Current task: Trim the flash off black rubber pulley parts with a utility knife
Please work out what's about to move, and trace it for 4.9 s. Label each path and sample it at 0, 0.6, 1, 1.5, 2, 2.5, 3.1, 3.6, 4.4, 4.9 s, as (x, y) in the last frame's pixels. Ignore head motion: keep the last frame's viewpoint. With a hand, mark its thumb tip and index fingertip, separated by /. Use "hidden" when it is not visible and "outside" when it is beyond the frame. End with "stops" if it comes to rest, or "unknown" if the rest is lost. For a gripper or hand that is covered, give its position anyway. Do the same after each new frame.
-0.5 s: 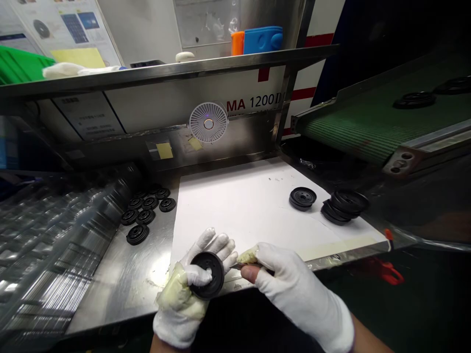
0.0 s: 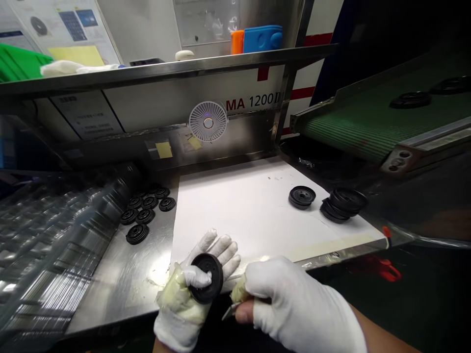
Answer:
black rubber pulley: (205, 277) (203, 283) (204, 283) (204, 285) (202, 273) (203, 270) (196, 272) (203, 270) (207, 267) (168, 257)
slim metal utility knife: (234, 309) (232, 270) (232, 271) (233, 270) (222, 287) (217, 284) (217, 306) (280, 236) (271, 241) (336, 184)
left hand: (205, 281)/(214, 236) (199, 283)/(208, 240) (199, 286)/(207, 243) (201, 282)/(210, 244) (200, 272)/(200, 238) (186, 252)/(188, 237) (178, 257)/(185, 243) (185, 254)/(189, 241) (195, 246)/(200, 235) unknown
right hand: (239, 308)/(252, 311) (227, 275)/(242, 285) (230, 275)/(240, 285) (231, 272)/(247, 283) (229, 287)/(240, 299) (217, 281)/(224, 294) (217, 310)/(230, 322) (265, 235)/(263, 226) (264, 232)/(264, 217) (338, 192)/(337, 193)

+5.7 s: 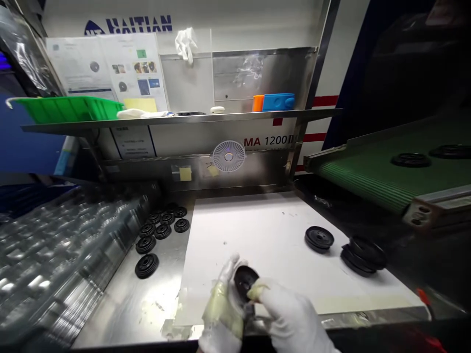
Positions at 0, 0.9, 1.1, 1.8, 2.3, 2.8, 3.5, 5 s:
black rubber pulley: (247, 283) (226, 292) (228, 288) (228, 288) (226, 285) (230, 285) stops
slim metal utility knife: (346, 250) (241, 289) (240, 293) (237, 301) (237, 297) (239, 298) (233, 302) (236, 305)
left hand: (229, 264)/(235, 256) (230, 283)/(218, 261) (221, 268)/(218, 261) (218, 266)/(218, 261) (218, 265)/(217, 256) (219, 264)/(219, 256) (217, 265)/(214, 253) (221, 268)/(220, 253)
right hand: (261, 296)/(252, 297) (244, 294)/(246, 306) (245, 297)/(246, 311) (243, 303)/(243, 318) (242, 301)/(240, 313) (246, 300)/(242, 307) (241, 305)/(240, 317) (243, 310)/(243, 324)

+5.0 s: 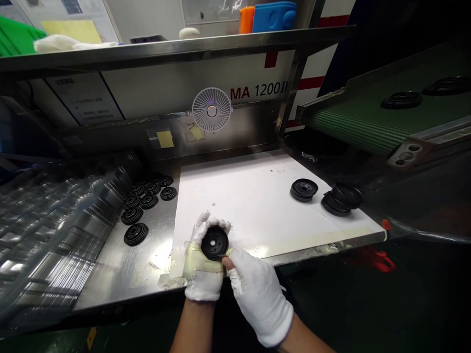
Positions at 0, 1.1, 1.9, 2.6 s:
black rubber pulley: (215, 242) (214, 246) (227, 247) (227, 258)
slim metal utility knife: (224, 256) (244, 262) (293, 259) (286, 241)
left hand: (207, 228)/(206, 215) (206, 230)/(209, 221) (216, 226)/(221, 218) (222, 235)/(229, 226)
right hand: (231, 259)/(231, 270) (231, 271)/(241, 274) (291, 242)/(293, 220) (265, 250)/(270, 225)

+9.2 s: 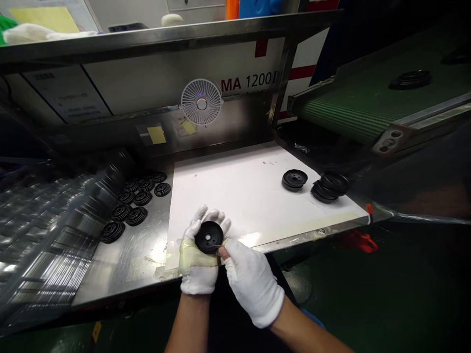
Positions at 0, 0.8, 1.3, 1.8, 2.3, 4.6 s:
black rubber pulley: (410, 79) (410, 79) (410, 79) (410, 79) (410, 79) (351, 117)
slim metal utility knife: (221, 246) (217, 252) (218, 250) (216, 253) (240, 259) hidden
left hand: (199, 221)/(202, 211) (199, 220)/(200, 212) (201, 220)/(201, 213) (200, 222)/(202, 214) (198, 222)/(203, 215) (207, 217)/(207, 203)
right hand: (225, 249)/(225, 259) (224, 252)/(224, 262) (224, 252)/(225, 263) (222, 253)/(223, 265) (226, 281)/(240, 268) (402, 97)/(404, 98)

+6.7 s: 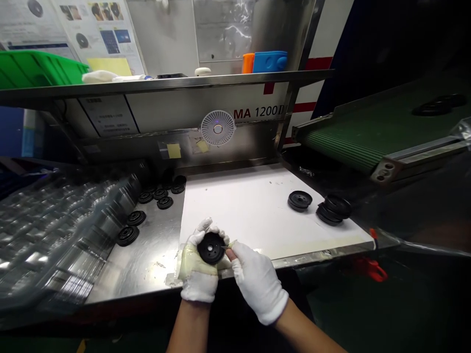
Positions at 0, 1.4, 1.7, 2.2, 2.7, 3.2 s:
slim metal utility knife: (227, 248) (221, 255) (226, 251) (226, 251) (222, 254) (224, 255)

